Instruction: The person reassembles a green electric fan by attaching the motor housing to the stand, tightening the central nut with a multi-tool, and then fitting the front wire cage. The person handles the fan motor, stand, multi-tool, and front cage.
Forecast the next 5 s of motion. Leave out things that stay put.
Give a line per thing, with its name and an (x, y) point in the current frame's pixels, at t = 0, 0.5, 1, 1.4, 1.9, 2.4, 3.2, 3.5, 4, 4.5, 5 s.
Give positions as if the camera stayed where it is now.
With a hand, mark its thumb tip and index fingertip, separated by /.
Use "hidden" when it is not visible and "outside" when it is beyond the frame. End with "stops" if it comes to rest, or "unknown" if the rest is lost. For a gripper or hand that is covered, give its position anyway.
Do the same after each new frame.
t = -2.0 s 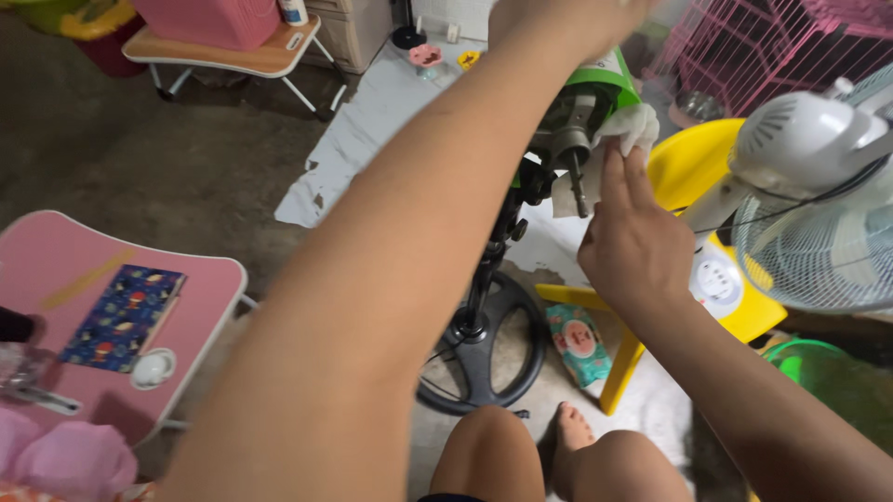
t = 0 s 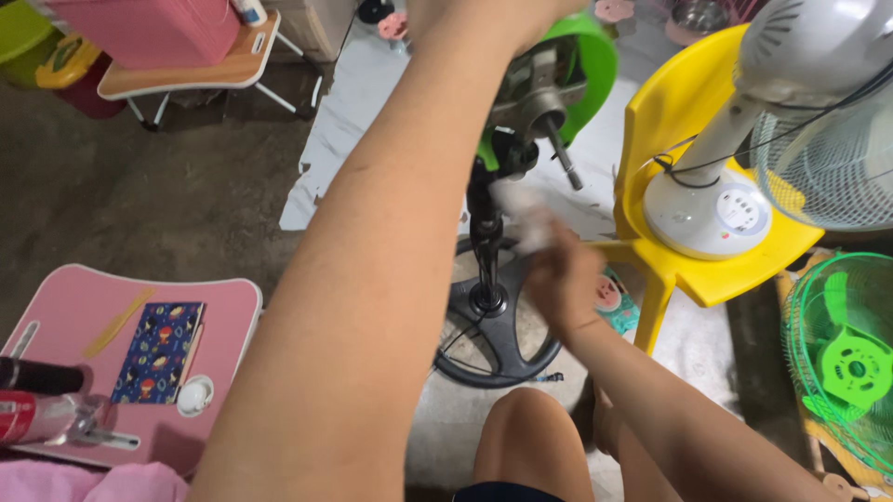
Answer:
white wet wipe: (519, 212) (535, 217) (541, 235) (493, 267) (495, 224) (780, 323) (776, 324) (696, 251) (718, 261) (705, 250) (688, 259)
red and silver multi-tool: hidden hidden hidden (427, 233) (459, 261) (679, 301) (672, 346) (616, 256) (654, 252) (673, 247) (708, 242)
green motor cover with handle: (857, 370) (857, 370) (857, 370) (857, 370) (857, 370) (857, 370) (857, 370) (857, 370) (857, 370) (824, 335) (799, 339)
right hand: (543, 238)/(536, 194) (536, 254)/(522, 221) (539, 258)/(533, 242) (497, 281)/(501, 276) (501, 252)/(498, 238) (737, 336)/(734, 332) (740, 341)/(733, 341) (667, 271)/(667, 267) (688, 273)/(695, 265) (763, 335)/(784, 332) (748, 345)/(842, 354)

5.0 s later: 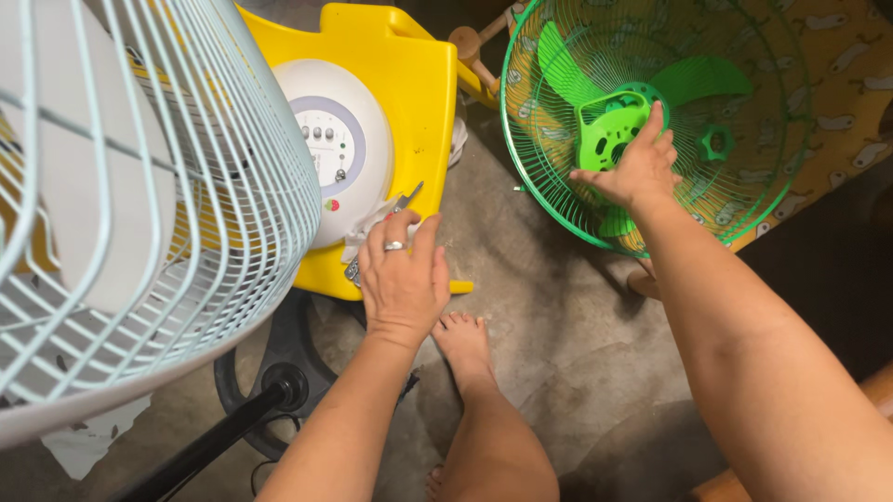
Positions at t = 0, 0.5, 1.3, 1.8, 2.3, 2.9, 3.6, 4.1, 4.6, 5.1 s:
red and silver multi-tool: (396, 209) (381, 235) stops
green motor cover with handle: (611, 137) (583, 165) hidden hidden hidden outside outside outside outside outside
black fan stand with green motor: (209, 446) (209, 446) (209, 446) (209, 446) outside outside outside outside outside outside
left hand: (440, 254)/(435, 216) (488, 267)/(451, 227) unknown
right hand: (575, 180)/(666, 104) (546, 228)/(634, 130) unknown

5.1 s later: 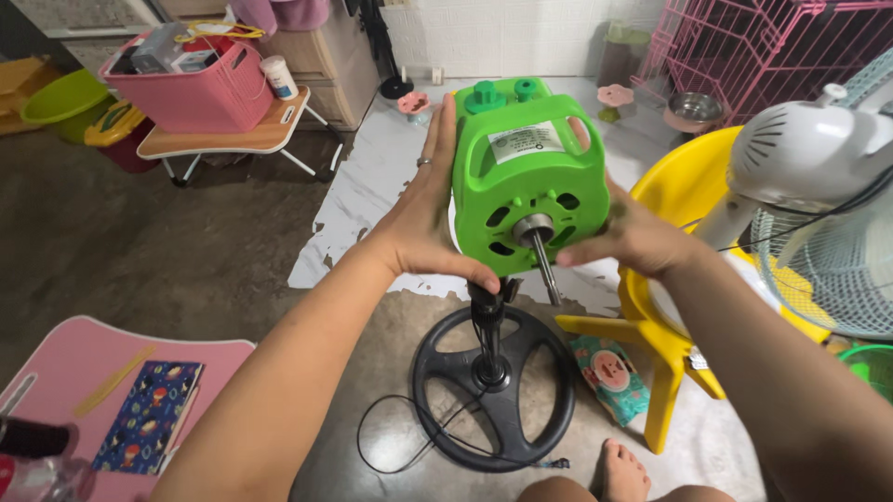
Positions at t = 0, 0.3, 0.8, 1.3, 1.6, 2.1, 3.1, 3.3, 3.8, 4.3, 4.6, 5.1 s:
green motor cover with handle: (530, 198) (531, 189) (530, 190) (527, 190) (522, 188) (514, 190) (515, 191) (513, 188) (505, 209) stops
black fan stand with green motor: (487, 296) (487, 292) (492, 298) (511, 289) (525, 289) (511, 293) (495, 294) (495, 293) (475, 281) stops
left hand: (493, 297)/(446, 99) (498, 267)/(473, 120) (501, 285)/(464, 120) (502, 270)/(461, 109) (485, 247)/(449, 119) (479, 287)/(471, 109) (493, 266)/(479, 245) (483, 257)/(472, 247) (564, 355)/(550, 341) (686, 366)/(673, 347) (672, 372)/(667, 360) (678, 379)/(670, 365)
right hand: (560, 262)/(555, 153) (546, 259)/(542, 168) (546, 272)/(539, 195) (548, 252)/(557, 228) (559, 229)/(565, 205) (526, 260)/(527, 226) (543, 262)/(542, 248) (541, 261)/(545, 247) (630, 319)/(635, 307) (723, 332)/(731, 323) (727, 331)/(728, 328) (727, 326)/(733, 326)

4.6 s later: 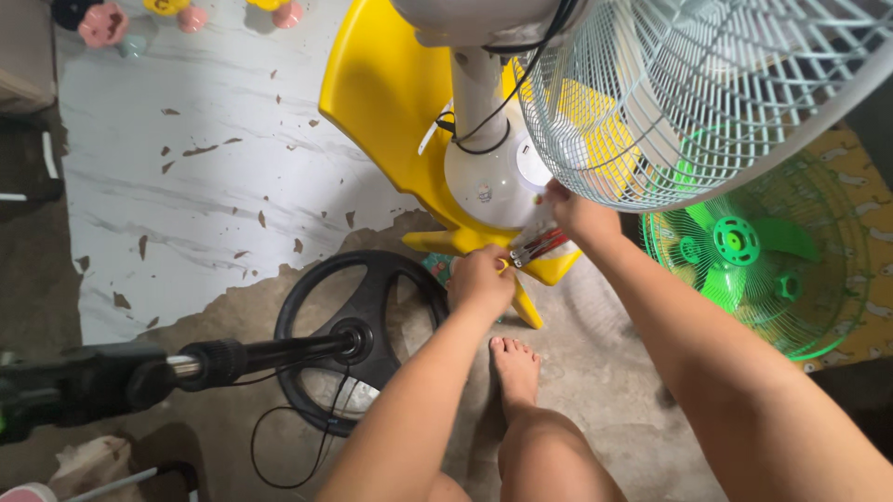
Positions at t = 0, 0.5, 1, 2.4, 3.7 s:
red and silver multi-tool: (539, 245) (543, 242) (540, 236) hidden outside
left hand: (512, 269)/(505, 255) (526, 265)/(514, 253) (530, 257)/(530, 265) (160, 489)/(165, 462) (108, 474)/(151, 454)
right hand: (553, 188)/(554, 183) (549, 186)/(556, 181) (603, 166)/(591, 172) outside outside

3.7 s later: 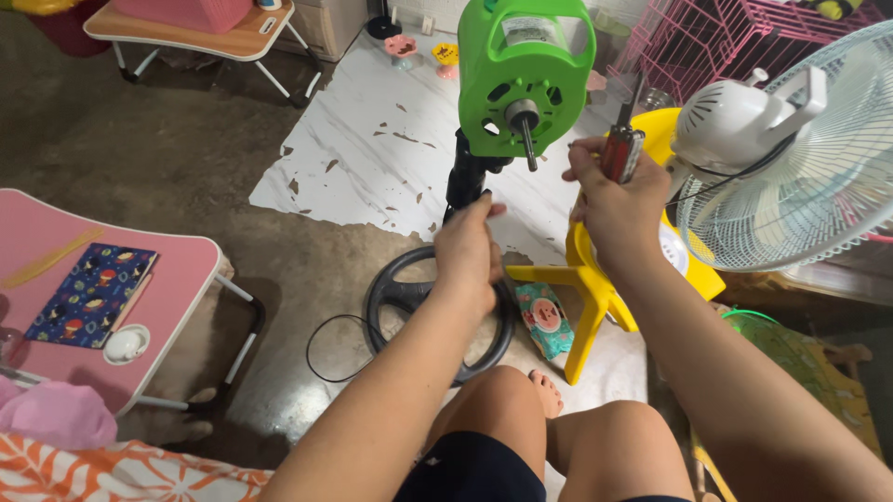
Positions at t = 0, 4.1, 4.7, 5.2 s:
red and silver multi-tool: (621, 149) (597, 126) (605, 130) (608, 133)
green motor cover with handle: (525, 84) hidden (529, 104) (531, 100)
small metal screw: (571, 145) hidden (563, 113) (565, 110)
right hand: (574, 153)/(576, 152) (565, 116)/(556, 125) (573, 117)/(565, 125) (575, 114)/(578, 117)

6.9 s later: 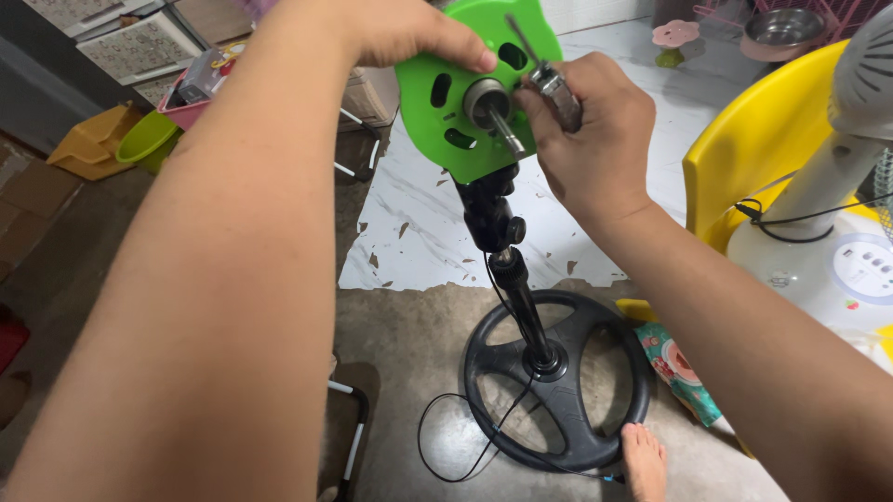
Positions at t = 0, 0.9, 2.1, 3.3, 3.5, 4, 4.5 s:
red and silver multi-tool: (553, 92) (597, 87) (600, 76) (595, 128) (594, 117) (576, 115) (609, 108)
green motor cover with handle: (474, 95) (488, 91) (485, 101) (501, 122) (497, 118) (488, 112) (497, 112)
small metal screw: (518, 86) (531, 87) (526, 96) hidden hidden hidden (541, 113)
left hand: (486, 70)/(471, 54) (496, 63)/(473, 49) (489, 73)/(467, 58) (507, 103)/(461, 82) (504, 99)/(476, 80) (501, 83)/(482, 73) (504, 84)/(482, 74)
right hand: (526, 95)/(539, 85) (539, 93)/(544, 88) (530, 94)/(545, 98) (543, 128)/(553, 133) (539, 125)/(551, 131) (533, 114)/(547, 114) (548, 118)/(552, 120)

